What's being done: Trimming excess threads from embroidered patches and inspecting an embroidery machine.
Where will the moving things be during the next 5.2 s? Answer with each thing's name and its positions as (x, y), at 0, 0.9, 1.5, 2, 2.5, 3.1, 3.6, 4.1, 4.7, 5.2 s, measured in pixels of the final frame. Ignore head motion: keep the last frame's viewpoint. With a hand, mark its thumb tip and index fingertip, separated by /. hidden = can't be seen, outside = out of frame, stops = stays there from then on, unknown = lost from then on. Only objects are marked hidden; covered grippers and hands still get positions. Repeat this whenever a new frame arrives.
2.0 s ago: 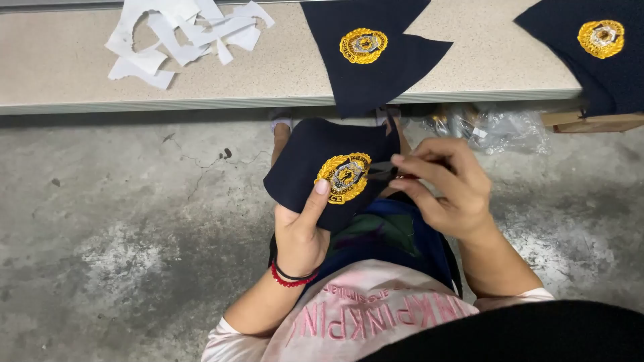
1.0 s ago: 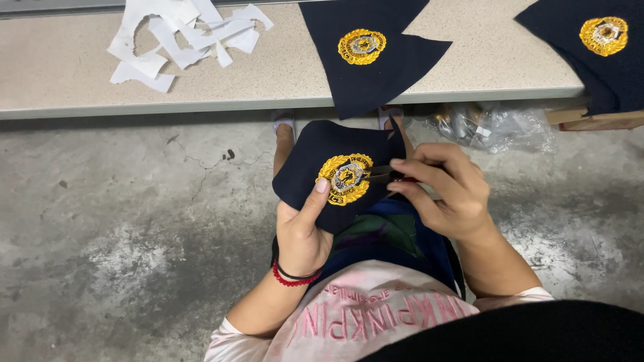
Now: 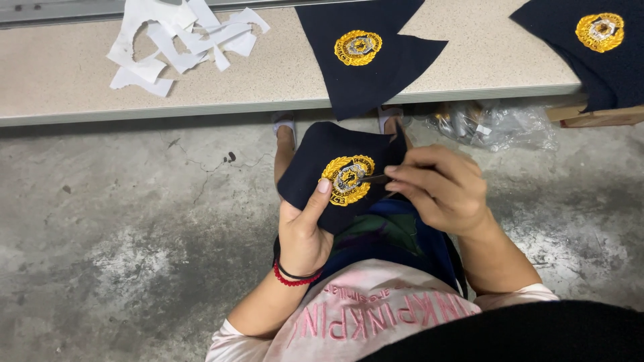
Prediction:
red-handled thread snips: (387, 178) (388, 167) (390, 160) (385, 171) (382, 174) (385, 172) (388, 172) (383, 177) (387, 179) (379, 185)
left hand: (324, 175)/(316, 143) (326, 183)/(318, 151) (329, 187)/(319, 155) (331, 186)/(322, 154) (329, 185)/(324, 153) (334, 183)/(328, 151) (328, 185)/(323, 155) (331, 186)/(326, 155) (333, 185)/(328, 156) (335, 190)/(332, 161)
right hand: (388, 172)/(389, 167) (387, 167)/(392, 149) (390, 160)/(393, 148) (384, 169)/(393, 152) (381, 173)/(384, 153) (386, 172)/(390, 155) (391, 171)/(392, 155) (385, 172)/(384, 159) (393, 175)/(391, 162) (385, 183)/(380, 172)

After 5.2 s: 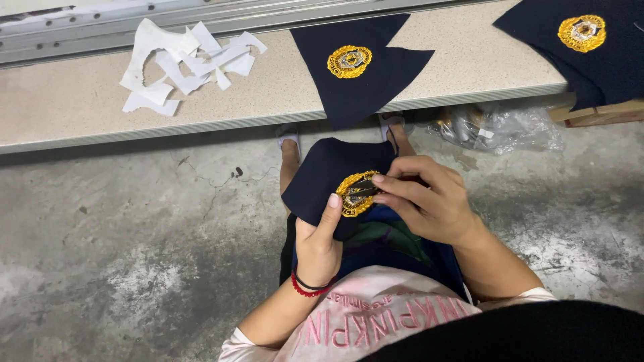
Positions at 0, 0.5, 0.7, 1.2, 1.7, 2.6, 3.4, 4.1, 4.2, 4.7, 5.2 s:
red-handled thread snips: (372, 189) (382, 183) (374, 195) (381, 183) (372, 185) (374, 177) (374, 176) (370, 189) (380, 185) (377, 179) (378, 176)
left hand: (333, 196)/(328, 169) (326, 194)/(324, 167) (322, 190)/(320, 163) (329, 187)/(329, 162) (335, 182)/(337, 161) (324, 181)/(324, 156) (322, 175)/(328, 156) (324, 181)/(320, 156) (320, 182)/(317, 157) (329, 179)/(329, 157) (330, 178)/(329, 155)
right hand: (378, 187)/(372, 177) (382, 182)/(381, 173) (377, 193)/(374, 188) (385, 184)/(384, 171) (373, 185)/(375, 176) (377, 175)/(376, 165) (374, 175)/(377, 161) (367, 193)/(369, 176) (374, 192)/(378, 172) (380, 172)/(379, 168) (380, 175)/(380, 163)

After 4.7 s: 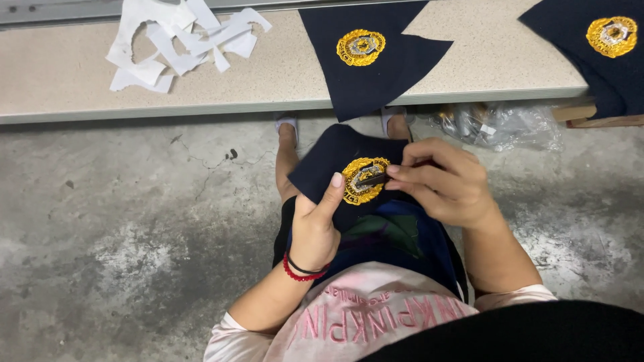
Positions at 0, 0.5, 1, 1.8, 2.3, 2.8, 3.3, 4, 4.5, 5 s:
navy fabric piece with gold badge: (350, 173) (348, 174) (350, 174) (352, 175) (352, 173) (351, 174) (351, 172) (347, 159) (351, 164) (350, 165)
red-handled thread snips: (384, 178) (385, 176) (385, 182) (388, 174) (388, 172) (388, 173) (410, 174) (405, 178) (380, 186) (382, 183)
left hand: (333, 174)/(334, 151) (334, 174)/(334, 149) (332, 174)/(332, 148) (338, 171)/(342, 150) (337, 170)/(340, 151) (335, 171)/(338, 151) (335, 171)/(337, 151) (331, 170)/(321, 132) (352, 197)/(334, 147) (356, 197)/(337, 149)
right hand: (388, 171)/(388, 167) (388, 174)/(389, 162) (386, 183)/(389, 173) (391, 170)/(391, 162) (391, 168)/(391, 161) (390, 169)/(391, 162) (379, 193)/(403, 135) (384, 216)/(396, 152) (386, 187)/(376, 176) (389, 181)/(384, 172)

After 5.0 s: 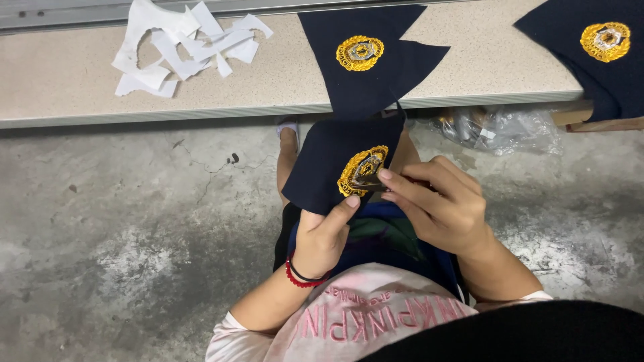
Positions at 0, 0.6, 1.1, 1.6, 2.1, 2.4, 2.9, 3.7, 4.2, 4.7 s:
navy fabric piece with gold badge: (349, 167) (350, 169) (357, 176) (363, 173) (365, 177) (368, 179) (364, 188) (365, 190) (362, 191) (358, 195)
left hand: (355, 198)/(336, 151) (357, 199)/(346, 155) (360, 205)/(354, 163) (353, 188)/(353, 171) (348, 187)/(352, 185) (344, 190)/(348, 190) (335, 186)/(344, 190) (338, 189)/(346, 191) (337, 189)/(344, 192) (331, 193)/(338, 202)
right hand: (387, 182)/(381, 173) (393, 182)/(380, 181) (385, 188)/(380, 171) (387, 181)/(384, 171) (384, 183)/(383, 175) (382, 192)/(381, 186) (388, 184)/(388, 168) (389, 184)/(385, 169) (385, 187)/(382, 173) (378, 189)/(375, 177)

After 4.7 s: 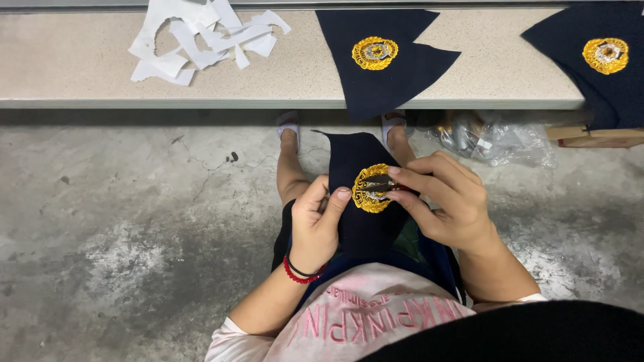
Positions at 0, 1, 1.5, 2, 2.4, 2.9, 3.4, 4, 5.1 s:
navy fabric piece with gold badge: (367, 190) (376, 195) (377, 194) (373, 198) (372, 201) (376, 198) (377, 199) stops
red-handled thread snips: (389, 183) (404, 182) (400, 185) (395, 183) (395, 184) (396, 187) (397, 184) (401, 186) (406, 186)
left hand: (341, 187)/(348, 196) (353, 186)/(360, 194) (354, 188)/(358, 198) (353, 187)/(358, 198) (350, 190)/(357, 199) (353, 187)/(359, 196) stops
right hand: (390, 183)/(389, 170) (398, 185)/(401, 164) (396, 183)/(397, 170) (386, 191)/(386, 172) (384, 191)/(385, 173) (388, 191)/(390, 174) (388, 188)/(391, 170) (391, 189)/(395, 172) (395, 186)/(398, 170)

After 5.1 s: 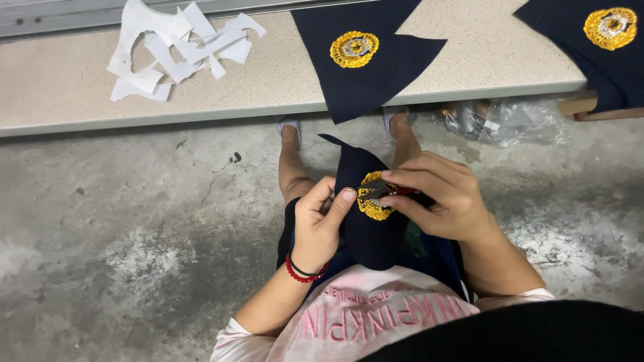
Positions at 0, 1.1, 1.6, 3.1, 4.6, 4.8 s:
navy fabric piece with gold badge: (371, 200) (373, 199) (367, 206) (374, 207) (359, 205) (362, 207)
red-handled thread snips: (389, 190) (394, 188) (388, 194) (400, 185) (414, 123) (395, 116)
navy fabric piece with gold badge: (360, 53) (360, 53) (360, 53) (360, 53) (382, 48) (372, 34)
left hand: (346, 190)/(352, 196) (347, 189)/(354, 196) (348, 190)/(356, 200) (345, 192)/(354, 200) (334, 188)/(336, 201) (338, 189)/(336, 207)
right hand: (379, 190)/(380, 175) (388, 189)/(386, 174) (377, 200)/(378, 180) (386, 194)/(391, 171) (407, 109)/(407, 74) (392, 100)/(392, 66)

